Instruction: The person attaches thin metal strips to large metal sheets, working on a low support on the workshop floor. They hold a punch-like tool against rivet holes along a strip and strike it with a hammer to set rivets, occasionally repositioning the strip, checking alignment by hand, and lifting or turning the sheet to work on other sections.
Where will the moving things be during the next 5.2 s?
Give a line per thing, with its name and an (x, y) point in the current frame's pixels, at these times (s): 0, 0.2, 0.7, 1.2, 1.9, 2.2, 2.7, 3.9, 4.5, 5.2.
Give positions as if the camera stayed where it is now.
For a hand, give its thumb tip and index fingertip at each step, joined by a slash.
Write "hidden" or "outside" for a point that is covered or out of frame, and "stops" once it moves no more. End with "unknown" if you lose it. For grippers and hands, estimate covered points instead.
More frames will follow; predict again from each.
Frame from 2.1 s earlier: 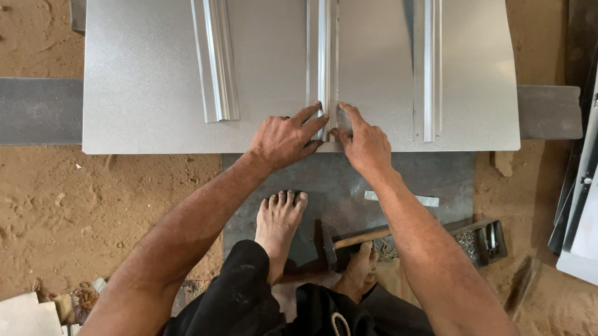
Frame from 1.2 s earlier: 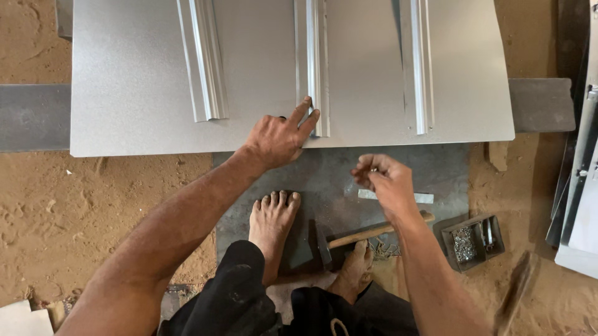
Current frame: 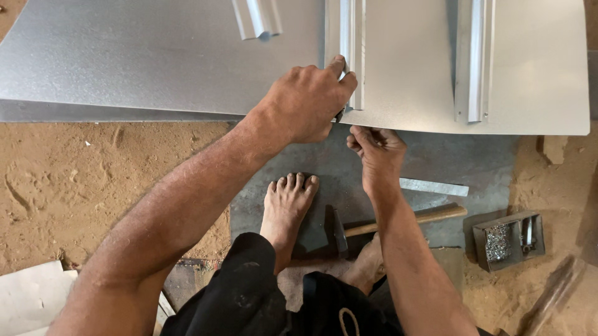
wooden-handled hammer: (376, 226) (376, 226) (376, 226) (387, 244) (384, 144) (382, 139) (443, 150) (407, 139) (397, 165) (357, 223)
large galvanized metal sheet: (299, 51) (302, 52) (316, 53) (296, 41) stops
ribbed metal strip: (346, 49) (347, 50) (340, 49) outside stops
short steel punch: (339, 115) (341, 114) (328, 126) (327, 120) (331, 120) (317, 55) (361, 86) (358, 89) (318, 56) (340, 29)
left hand: (316, 110)/(342, 74) (320, 110)/(344, 73) (315, 121)/(341, 82) (342, 119)/(341, 86) (339, 118)/(343, 87) (335, 40)/(340, 51) (371, 98)/(369, 84) (365, 95)/(365, 83) (334, 54)/(331, 53) (352, 36)/(329, 2)
right hand: (356, 126)/(357, 126) (352, 115)/(354, 117) (386, 206)/(383, 192) (384, 243)/(396, 236) (394, 158)/(408, 169) (390, 158)/(406, 167) (437, 173)/(447, 181) (398, 167)/(414, 174) (395, 196)/(402, 205) (407, 223)/(401, 218)

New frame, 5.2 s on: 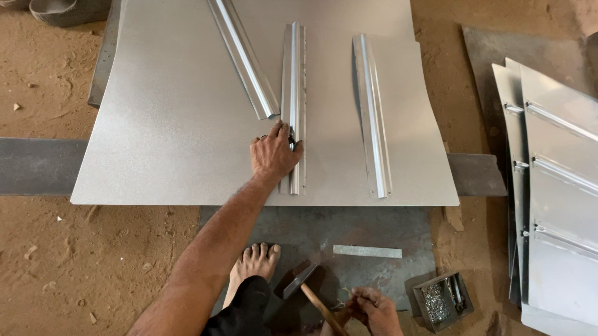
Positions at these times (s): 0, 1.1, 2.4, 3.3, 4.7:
wooden-handled hammer: (320, 306) (320, 306) (349, 205) (369, 187) (330, 210)
large galvanized metal sheet: (266, 110) (269, 132) (263, 119) stops
short steel punch: (292, 141) (280, 195) (289, 179) (281, 175) (261, 170)
left hand: (300, 145)/(284, 125) (266, 191)/(287, 179) (288, 187)/(284, 176) (287, 185)/(279, 179) (267, 171)/(265, 161)
right hand: (360, 297)/(354, 292) (287, 197)/(293, 198) (346, 238)/(339, 241) (363, 244)/(372, 235) (328, 247)/(336, 254)

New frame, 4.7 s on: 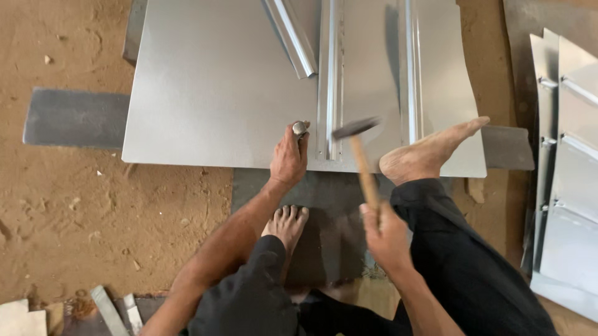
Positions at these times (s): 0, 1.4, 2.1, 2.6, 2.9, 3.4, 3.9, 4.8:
wooden-handled hammer: (364, 173) (375, 248) stops
large galvanized metal sheet: (304, 79) (304, 79) (304, 79) (339, 88) (369, 104) (375, 111) stops
ribbed metal strip: (291, 35) (283, 32) (251, 80) (285, 80) (329, 100) (318, 103) (317, 107) (318, 80)
small flat metal spacer strip: (390, 217) (390, 217) (382, 201) (443, 117) (472, 104) (356, 147) (353, 148) (356, 143)
left hand: (305, 133)/(303, 122) (305, 109)/(299, 80) (228, 159)/(243, 145) (264, 153)/(285, 143) (319, 182)/(324, 153) (313, 183)/(320, 147) (315, 183)/(322, 147) (315, 185)/(325, 141)
right hand: (365, 207)/(370, 214) (387, 250)/(398, 254) (387, 224)/(388, 223) (433, 126)/(433, 129) (453, 131)/(455, 131) (383, 151)/(381, 149) (379, 154)/(379, 153) (379, 153)/(377, 151)

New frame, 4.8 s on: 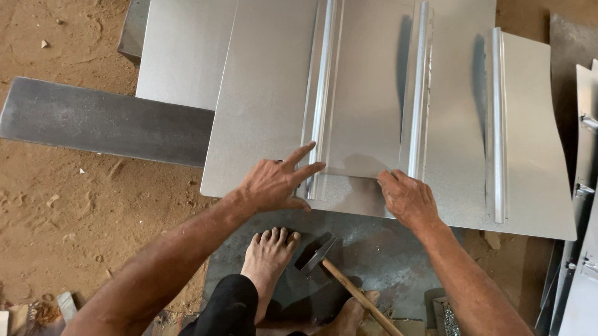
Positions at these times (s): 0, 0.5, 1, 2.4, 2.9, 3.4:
wooden-handled hammer: (355, 291) (355, 291) (355, 291) (355, 291) (325, 270) (340, 261)
ribbed metal strip: (322, 98) (324, 116) (325, 140) stops
small flat metal spacer strip: (355, 176) (398, 231) (358, 252) (361, 245) stops
left hand: (307, 214)/(323, 166) (301, 179)/(320, 172) (303, 177)/(321, 169) unknown
right hand: (383, 185)/(382, 182) (396, 236)/(395, 228) (374, 267)/(367, 262) (332, 185)/(332, 180) (352, 256)/(367, 253) (388, 266)/(390, 278)

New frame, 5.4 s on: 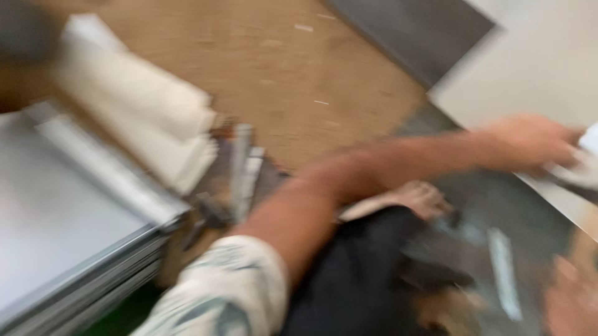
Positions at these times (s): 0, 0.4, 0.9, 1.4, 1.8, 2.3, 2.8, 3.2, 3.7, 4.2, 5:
wooden-handled hammer: (581, 238) outside outside (550, 293) (468, 295) (468, 295) (468, 295) (468, 295) (468, 295) (440, 289) outside
large galvanized metal sheet: (533, 79) (533, 79) (533, 79) (533, 79) (533, 79) (533, 79) (533, 79) outside outside outside outside
short steel punch: hidden (546, 168) (549, 162) (555, 163) hidden hidden hidden hidden hidden (525, 150) (568, 167)
left hand: (551, 176)/(585, 172) (534, 159)/(572, 163) (532, 163)/(559, 158) (556, 174)/(570, 156) outside outside (528, 180)/(574, 144) (526, 149)/(558, 155) (539, 155)/(581, 159) (529, 159)/(539, 143) (549, 171)/(576, 155)
right hand: (547, 271)/(565, 289) outside outside (511, 299)/(507, 310) (488, 308)/(485, 316) (450, 296)/(448, 298) (488, 275)/(486, 272) (506, 207)/(506, 204) (529, 177)/(539, 177) (435, 319)/(449, 321) outside/(582, 227)

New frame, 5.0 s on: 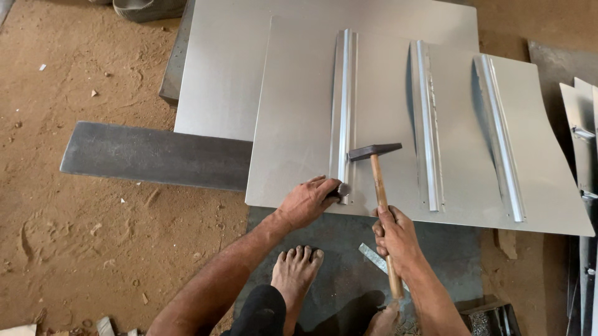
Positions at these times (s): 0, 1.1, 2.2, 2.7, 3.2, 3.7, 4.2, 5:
wooden-handled hammer: (382, 201) (449, 206) (352, 236) (365, 254) outside outside stops
large galvanized metal sheet: (411, 126) (411, 126) (411, 126) (411, 126) (435, 162) (452, 191) (485, 224) (451, 179)
short steel punch: (339, 191) (333, 185) (305, 171) (307, 174) (266, 215) (297, 244) (331, 275) (379, 252)
left hand: (335, 199)/(337, 183) (335, 196)/(329, 189) (313, 176)/(308, 168) (318, 185)/(313, 176) (314, 267)/(315, 256) (325, 262)/(327, 246) (345, 294)/(333, 268) (386, 244)/(389, 239)
right hand: (381, 207)/(373, 217) (437, 252)/(434, 251) (357, 256)/(365, 265) (384, 292)/(393, 294) outside outside/(484, 330) outside (450, 265)/(442, 261)

